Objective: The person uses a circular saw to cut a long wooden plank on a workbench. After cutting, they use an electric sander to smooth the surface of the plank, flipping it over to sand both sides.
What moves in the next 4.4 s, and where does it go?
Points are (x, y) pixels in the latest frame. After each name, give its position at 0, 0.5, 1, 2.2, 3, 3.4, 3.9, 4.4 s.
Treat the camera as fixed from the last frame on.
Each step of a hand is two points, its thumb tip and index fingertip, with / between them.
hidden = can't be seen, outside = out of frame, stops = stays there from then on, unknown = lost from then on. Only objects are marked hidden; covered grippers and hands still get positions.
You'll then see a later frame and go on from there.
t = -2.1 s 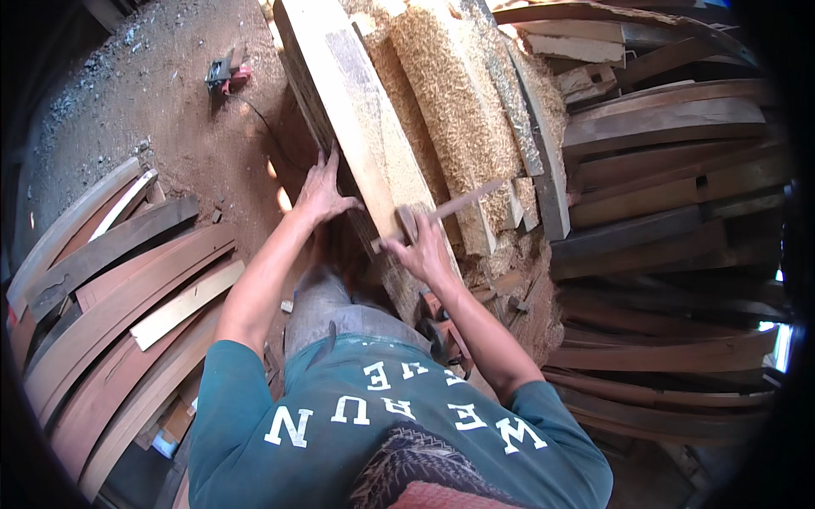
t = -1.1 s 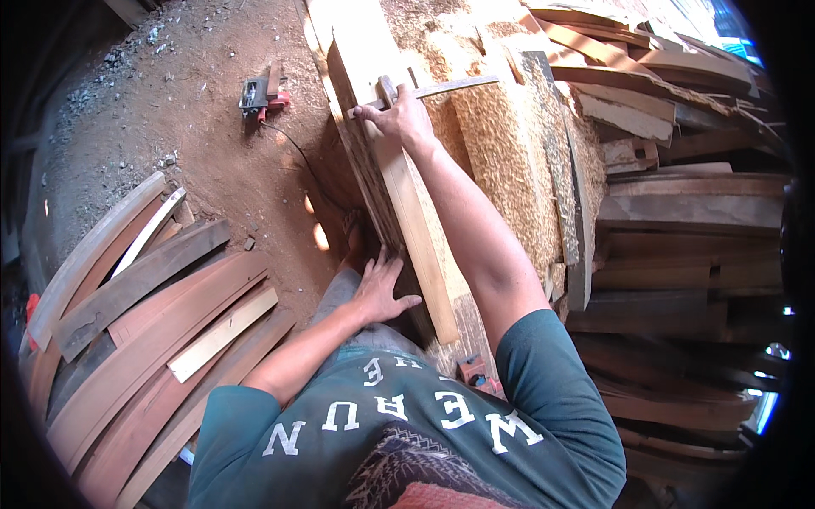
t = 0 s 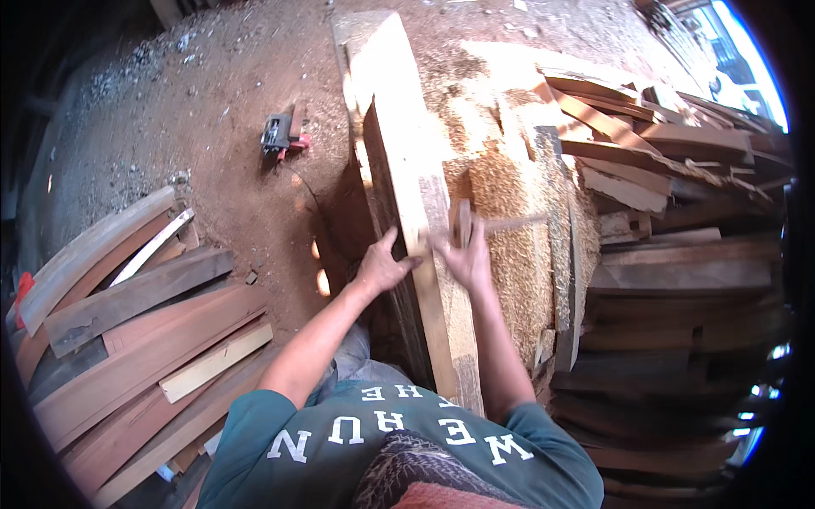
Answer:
wooden marking gauge: (469, 228) (499, 348) (472, 381) (478, 372) (469, 377) (467, 359) (455, 237) (437, 164)
long curved pale wooden plank: (407, 223) (419, 236) (409, 266) (420, 246) (418, 278) (408, 259) (416, 264) (417, 248)
left hand: (415, 259)/(392, 226) (395, 319)/(388, 305) (383, 335)/(367, 315) (418, 254)/(433, 250) (413, 305)/(437, 274) (404, 297)/(404, 244) (420, 321)/(408, 250) (436, 281)/(403, 228)
right hand: (424, 236)/(463, 208) (457, 357)/(480, 335) (450, 378)/(473, 358) (465, 375)/(479, 360) (441, 384)/(464, 357) (435, 364)/(457, 339) (416, 245)/(450, 224) (401, 178)/(436, 166)

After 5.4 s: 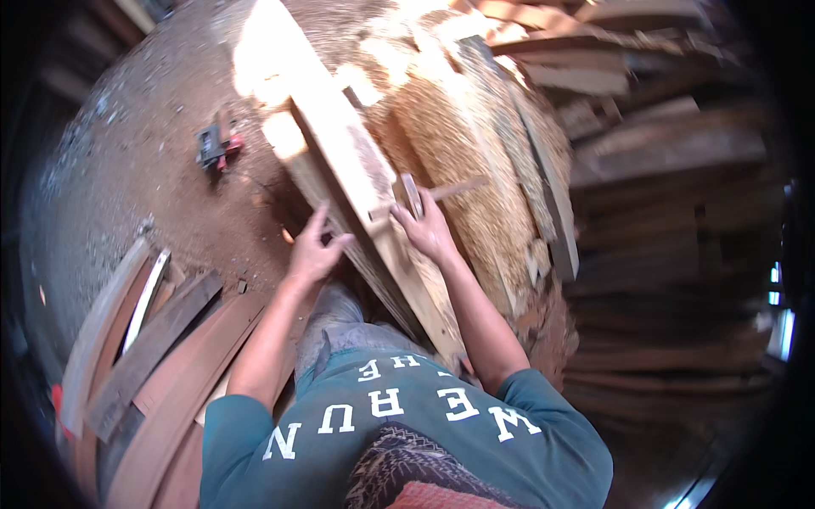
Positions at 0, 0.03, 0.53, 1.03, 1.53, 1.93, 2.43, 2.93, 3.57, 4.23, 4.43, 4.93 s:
wooden marking gauge: (414, 199) (430, 219) (526, 315) (528, 329) stops
long curved pale wooden plank: (357, 197) (357, 197) (357, 197) (351, 194) (348, 234) (382, 231) (355, 224) (363, 236) (365, 225) (370, 198) stops
orange electric planer with blue knob: (483, 371) (483, 371) (483, 371) (483, 371) (483, 371) (483, 371) (483, 371) (483, 371) (483, 374) (494, 392) stops
left hand: (347, 239)/(321, 201) (338, 243)/(316, 209) (324, 338)/(315, 324) (370, 325)/(359, 309) (384, 346)/(368, 335) (399, 364)/(390, 342) (329, 374)/(315, 362) (336, 352)/(326, 341) (433, 313)/(399, 284) (328, 322)/(310, 313) (286, 326)/(283, 326) (238, 241)/(247, 244)
right hand: (392, 208)/(410, 186) (411, 227)/(426, 206) (525, 315)/(533, 313) (416, 325)/(438, 295) (394, 363)/(403, 332) (400, 349)/(418, 323) (409, 319)/(420, 296) (458, 341)/(481, 315) (487, 385)/(488, 375) (473, 338)/(482, 315) (363, 321)/(357, 295) (229, 85)/(241, 54)

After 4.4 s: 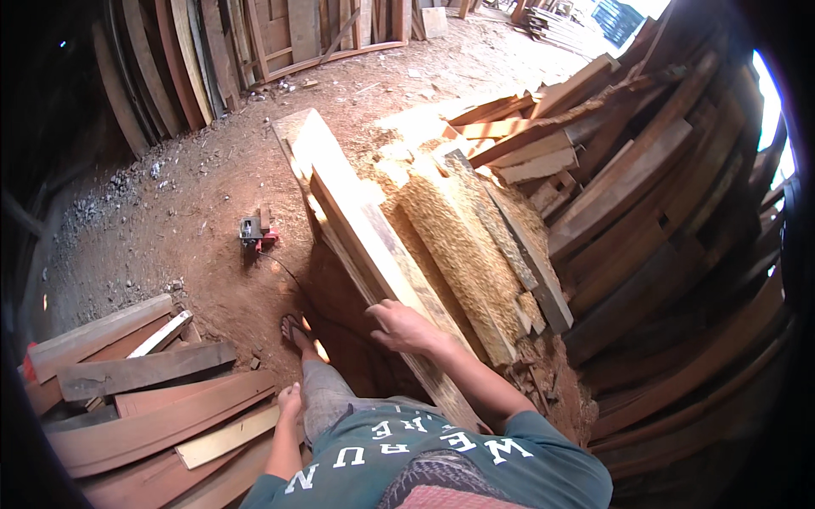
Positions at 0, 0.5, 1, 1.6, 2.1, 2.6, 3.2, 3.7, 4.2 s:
red and grey circular saw: (257, 233) (257, 233) (252, 237) (219, 222) (246, 306) (346, 394) (356, 433) (411, 440) (461, 450)
left hand: (297, 382)/(294, 386) (264, 309)/(271, 316) (262, 271)/(266, 269) (240, 248)/(237, 251) (283, 344)/(282, 338) (329, 405)/(327, 404) (327, 394)/(314, 391) (352, 398)/(349, 407) (400, 415)/(386, 414)
right hand: (375, 332)/(372, 311) (286, 172)/(297, 151) (298, 167)/(299, 138) (292, 172)/(302, 146) (260, 340)/(269, 321) (340, 398)/(344, 387) (347, 456)/(347, 437) (398, 476)/(396, 457) (442, 469)/(438, 449)

